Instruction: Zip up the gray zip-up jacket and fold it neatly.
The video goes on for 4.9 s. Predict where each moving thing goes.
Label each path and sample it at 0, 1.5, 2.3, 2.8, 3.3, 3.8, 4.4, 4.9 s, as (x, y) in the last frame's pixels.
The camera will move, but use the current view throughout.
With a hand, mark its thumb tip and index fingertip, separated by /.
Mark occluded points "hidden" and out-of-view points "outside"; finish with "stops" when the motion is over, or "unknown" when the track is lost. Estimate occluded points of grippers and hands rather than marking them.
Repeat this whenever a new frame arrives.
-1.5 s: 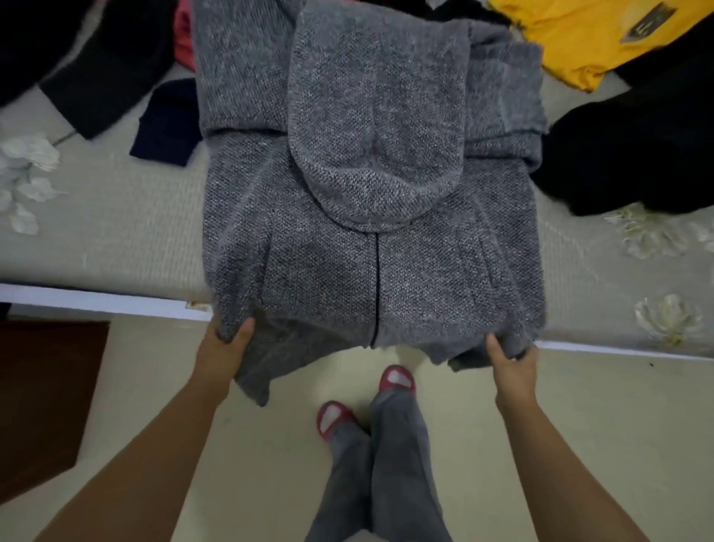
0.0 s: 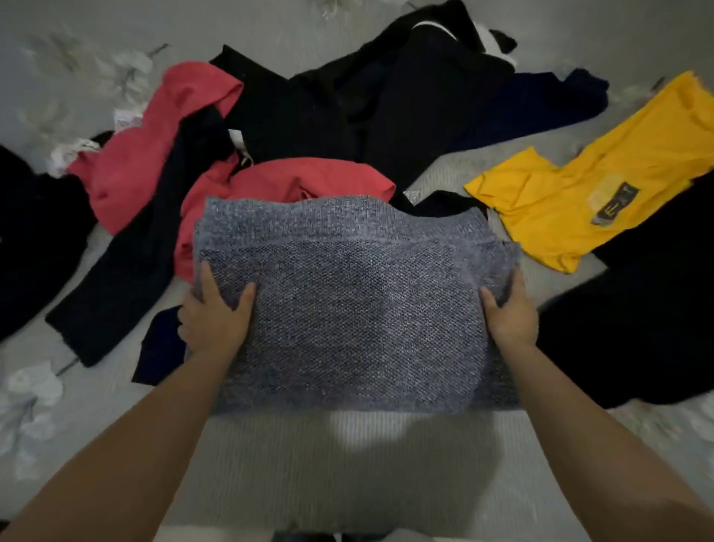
gray knit zip-up jacket: (363, 307) outside hidden hidden outside outside outside outside
left hand: (247, 282)/(197, 258) outside unknown

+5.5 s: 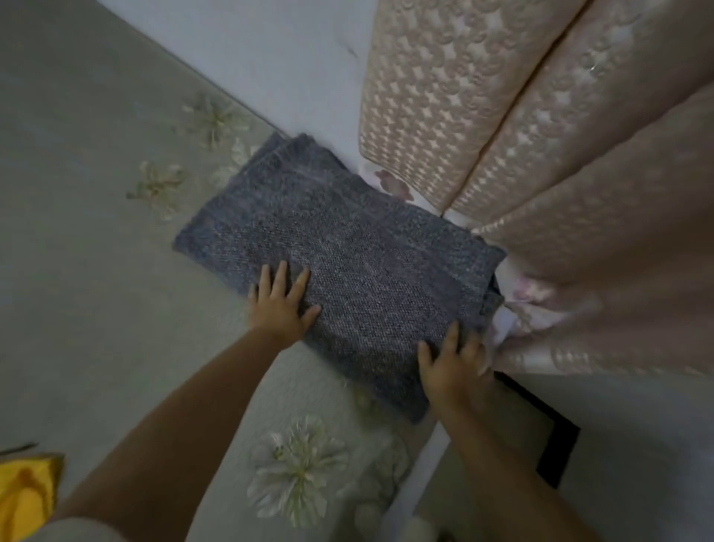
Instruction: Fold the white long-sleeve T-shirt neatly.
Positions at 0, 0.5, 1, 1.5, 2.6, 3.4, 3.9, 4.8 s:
gray knit zip-up jacket: (346, 263) (273, 239) (273, 239) (273, 239) (273, 239) hidden hidden hidden
left hand: (320, 301)/(304, 262) (143, 490)/(58, 464) unknown
right hand: (422, 336)/(459, 318) (214, 407)/(212, 330) unknown

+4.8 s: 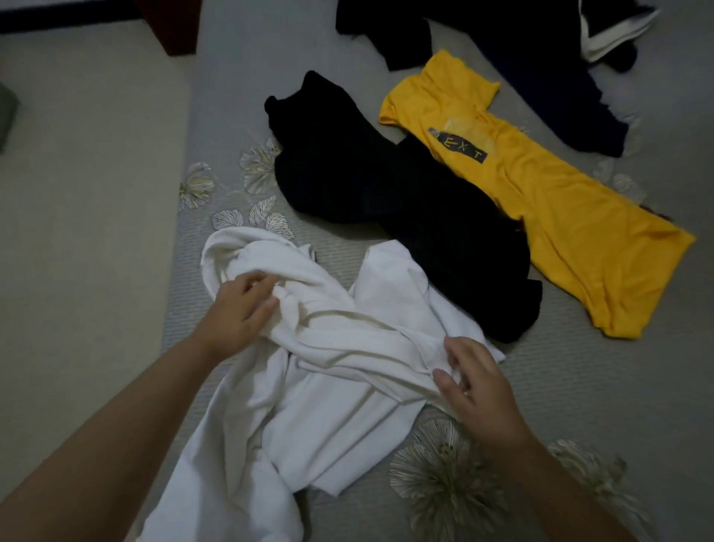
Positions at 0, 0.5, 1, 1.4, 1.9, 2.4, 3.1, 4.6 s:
white long-sleeve T-shirt: (324, 374) (308, 379) (310, 402) (304, 396) (315, 412) (329, 418) (235, 470) hidden
left hand: (284, 298)/(277, 277) (228, 357)/(215, 358) (106, 531)/(91, 498) (299, 511)/(238, 490) outside outside outside unknown
right hand: (429, 371)/(436, 332) (411, 383)/(419, 384) (270, 540)/(267, 499) (326, 394)/(324, 372) (180, 371)/(186, 342) (183, 443)/(179, 405) outside unknown

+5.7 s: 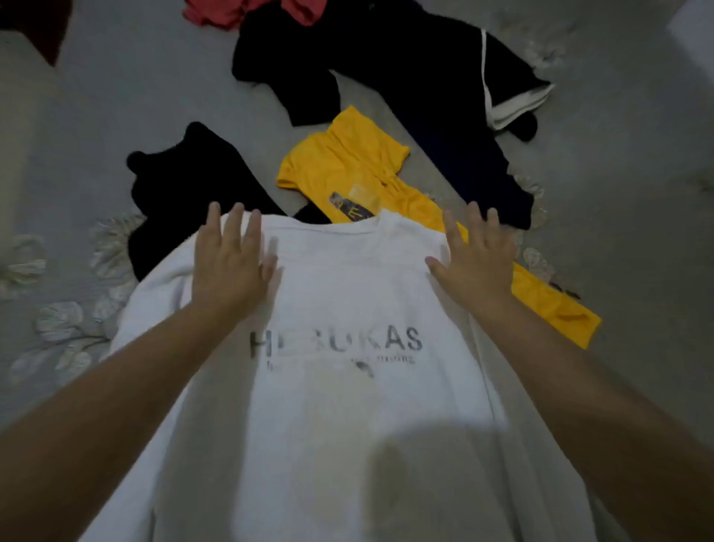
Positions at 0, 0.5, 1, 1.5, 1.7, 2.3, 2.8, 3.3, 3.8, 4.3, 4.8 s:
white long-sleeve T-shirt: (340, 402) (330, 412) (345, 429) (401, 481) (413, 503) (421, 528) (343, 447) (336, 406) (334, 417) (292, 514) (193, 536)
left hand: (274, 255)/(248, 223) (373, 349)/(353, 319) (382, 350)/(368, 312) (523, 486)/(476, 439) outside (476, 505)/(503, 534) (183, 280)/(161, 276) (217, 320)/(180, 293) (183, 337)/(144, 308) outside outside
right hand: (426, 251)/(447, 204) (487, 403)/(516, 418) (604, 335)/(625, 338) (648, 521)/(613, 481) (672, 489)/(636, 463) (633, 426)/(615, 416) (384, 267)/(384, 237) (433, 272)/(454, 268) (409, 309)/(416, 277) (324, 482)/(352, 448) (58, 532)/(128, 453)

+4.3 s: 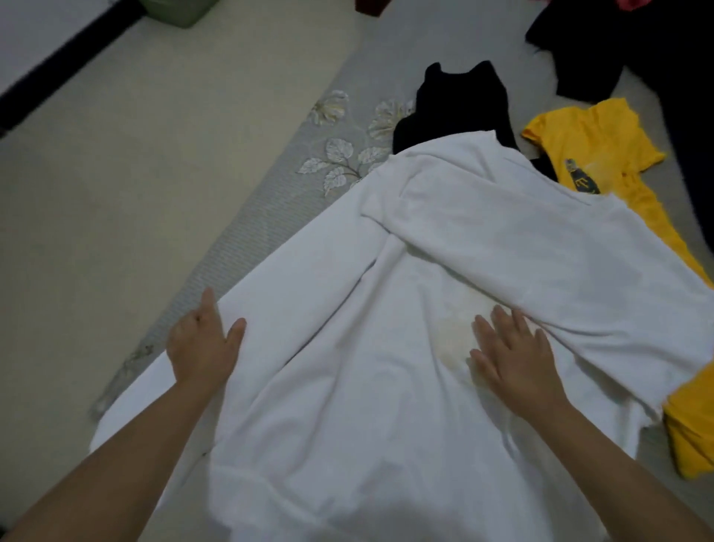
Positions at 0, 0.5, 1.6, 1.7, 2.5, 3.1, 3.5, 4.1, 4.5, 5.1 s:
white long-sleeve T-shirt: (430, 346) (393, 296) (506, 326) (499, 329) (493, 308) (489, 297) (476, 292) (415, 269) (432, 277) (441, 368)
left hand: (237, 321)/(203, 293) (218, 240)/(187, 207) (525, 249)/(519, 215) (468, 238)/(464, 213) (452, 151)/(463, 135) (459, 170)/(445, 145) (365, 213)/(337, 186) (333, 216)/(307, 195) (333, 214)/(307, 192) (268, 414)/(237, 363)
right hand: (468, 338)/(480, 347) (314, 251)/(347, 245) (607, 340)/(595, 338) (531, 326)/(532, 324) (635, 299)/(686, 293) (648, 309)/(692, 302) (443, 200)/(454, 193) (371, 131)/(373, 115) (438, 185)/(442, 181) outside

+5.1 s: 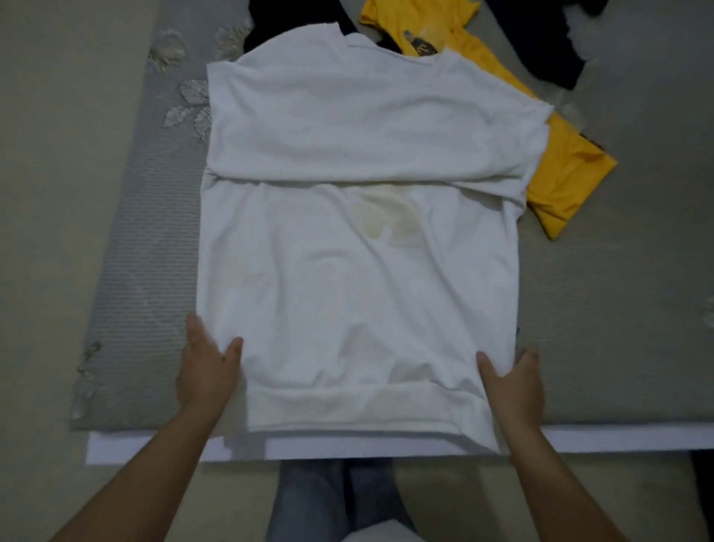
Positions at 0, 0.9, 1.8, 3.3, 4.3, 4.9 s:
white long-sleeve T-shirt: (363, 235) (355, 286) (334, 336) (374, 193) (503, 241) (513, 248)
left hand: (238, 337)/(189, 310) (180, 400)/(136, 372) (131, 414)/(95, 367) (332, 212)/(314, 197) (615, 225)/(613, 210) (631, 209)/(587, 192)
right hand: (477, 345)/(519, 349) (502, 420)/(514, 416) (515, 464)/(556, 458) (566, 245)/(579, 267) (587, 287)/(621, 297) (629, 273)/(666, 275)

